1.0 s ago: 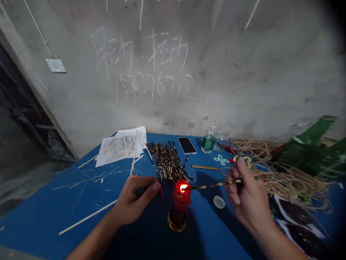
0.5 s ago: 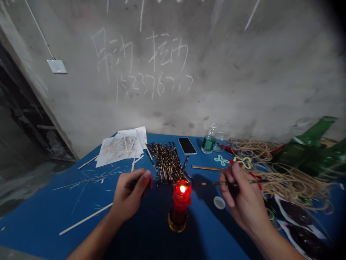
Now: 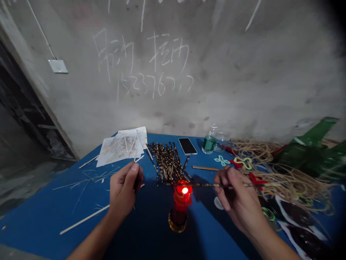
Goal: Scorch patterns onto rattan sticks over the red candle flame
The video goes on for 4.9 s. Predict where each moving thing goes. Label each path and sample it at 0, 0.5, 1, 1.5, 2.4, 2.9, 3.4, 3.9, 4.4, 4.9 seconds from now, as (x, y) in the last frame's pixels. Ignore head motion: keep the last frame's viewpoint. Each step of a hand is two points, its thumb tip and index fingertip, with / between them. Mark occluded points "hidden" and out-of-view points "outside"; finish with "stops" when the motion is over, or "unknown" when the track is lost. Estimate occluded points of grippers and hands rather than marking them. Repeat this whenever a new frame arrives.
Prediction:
dark scorch-patterned rattan stick: (205, 185) (200, 159) (168, 149) hidden hidden hidden hidden hidden hidden hidden
pale flat rattan stick: (94, 214) (94, 214) (94, 214) (94, 214) (112, 188) (178, 147) (199, 170) (213, 185) (218, 187) (215, 186)
left hand: (136, 163)/(139, 182) (131, 161)/(137, 176) (137, 158)/(140, 170) (146, 163)/(149, 172) (123, 179)/(125, 183) (169, 151)/(168, 150) (153, 171)/(154, 169) (159, 187)/(162, 178) (169, 196)/(167, 185) (169, 194)/(166, 186)
right hand: (228, 166)/(223, 185) (215, 147)/(215, 153) (163, 148)/(167, 153) (185, 139)/(183, 148) (194, 134)/(190, 142) (192, 142)/(192, 152) (229, 162)/(218, 178) (221, 175)/(214, 196) (218, 172)/(223, 201) (213, 172)/(220, 201)

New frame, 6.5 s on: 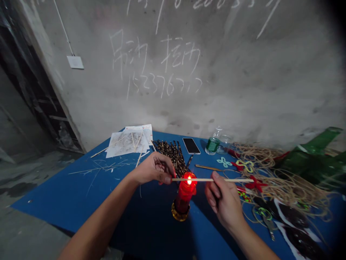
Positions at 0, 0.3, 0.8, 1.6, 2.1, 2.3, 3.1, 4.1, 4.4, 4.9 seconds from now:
pale flat rattan stick: (212, 180) (212, 180) (210, 180) (206, 181) (204, 180) (204, 180) (203, 181) (210, 175) (211, 174) (213, 173)
left hand: (173, 184)/(173, 176) (171, 182)/(171, 175) (167, 179)/(166, 174) (163, 174)/(160, 171) (162, 171)/(159, 170) (162, 169)/(158, 170) (161, 167)/(157, 169) (155, 193)/(157, 191) (155, 194)/(154, 193) (155, 193)/(154, 192)
right hand: (214, 170)/(217, 198) (212, 171)/(216, 199) (210, 173)/(212, 201) (214, 173)/(211, 202) (211, 173)/(209, 203) (211, 173)/(209, 205) (212, 175)/(211, 207) (227, 170)/(227, 200) stops

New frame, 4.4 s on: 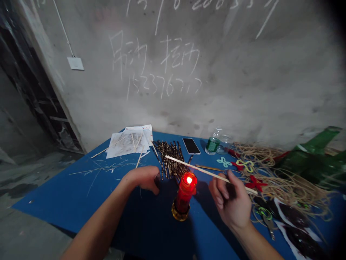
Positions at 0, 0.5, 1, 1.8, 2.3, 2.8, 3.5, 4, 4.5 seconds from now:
pale flat rattan stick: (210, 174) (212, 172) (212, 173) (201, 179) (200, 179) (198, 179) stops
left hand: (155, 194)/(154, 192) (154, 192)/(154, 192) (157, 187)/(156, 187) (155, 192)/(153, 191) (158, 192)/(154, 190) (159, 196)/(158, 193) (164, 191)/(157, 191) (165, 150)/(159, 160) (156, 155)/(150, 163)
right hand: (227, 169)/(226, 199) (229, 169)/(227, 197) (229, 169)/(229, 199) (216, 171)/(219, 203) (215, 171)/(217, 203) (214, 172)/(214, 204) stops

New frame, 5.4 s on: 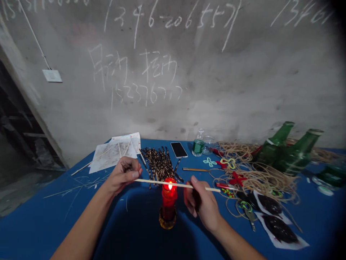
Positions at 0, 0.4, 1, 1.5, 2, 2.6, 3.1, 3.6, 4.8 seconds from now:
pale flat rattan stick: (177, 185) (175, 185) (175, 184) (173, 184) (167, 181) (166, 183) (164, 183) (163, 183) (160, 182)
left hand: (137, 175)/(130, 177) (135, 172)/(128, 176) (135, 170)/(128, 176) (134, 169)/(126, 175) (134, 168)/(124, 174) (129, 175)/(121, 177) (129, 173)/(121, 176) (130, 171)/(123, 176) (129, 169)/(123, 176)
right hand: (190, 174)/(192, 205) (193, 175)/(193, 208) (193, 175)/(192, 208) (196, 174)/(197, 207) (203, 170)/(203, 197) (197, 169)/(201, 198) (194, 170)/(198, 199) stops

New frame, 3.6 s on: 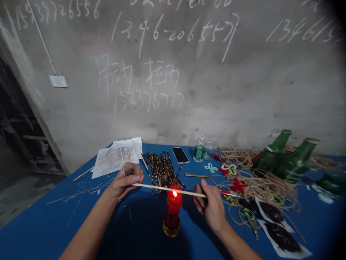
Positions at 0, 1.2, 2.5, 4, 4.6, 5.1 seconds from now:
left hand: (137, 178)/(130, 182) (138, 175)/(130, 182) (140, 170)/(132, 181) (138, 155)/(132, 171) (138, 154)/(135, 167) (139, 154)/(132, 170)
right hand: (200, 177)/(202, 206) (200, 177)/(203, 206) (199, 181)/(200, 213) (193, 187)/(195, 214) (192, 189)/(195, 214) (198, 187)/(198, 216)

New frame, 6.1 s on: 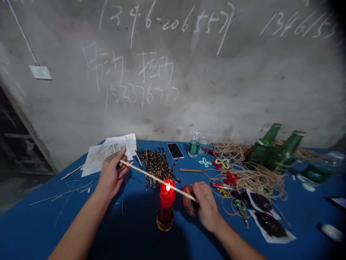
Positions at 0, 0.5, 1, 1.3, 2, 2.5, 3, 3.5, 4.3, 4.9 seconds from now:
pale flat rattan stick: (158, 180) (156, 180) (155, 179) (154, 177) (151, 176) (149, 177) (149, 176) (153, 178) (154, 178) (152, 176)
left hand: (127, 148)/(119, 165) (125, 147)/(118, 162) (125, 147)/(117, 161) (124, 147)/(117, 161) (111, 144)/(123, 162) (109, 146)/(125, 165) (109, 146)/(125, 167) (115, 148)/(128, 168) (117, 147)/(131, 168) (114, 147)/(131, 163)
right hand: (192, 181)/(192, 217) (189, 188)/(193, 219) (188, 199)/(193, 219) (188, 194)/(192, 216) (187, 193)/(193, 217) (186, 190)/(192, 216) (188, 186)/(191, 216) (192, 184)/(196, 218) (192, 186)/(197, 215) (190, 189)/(193, 208)

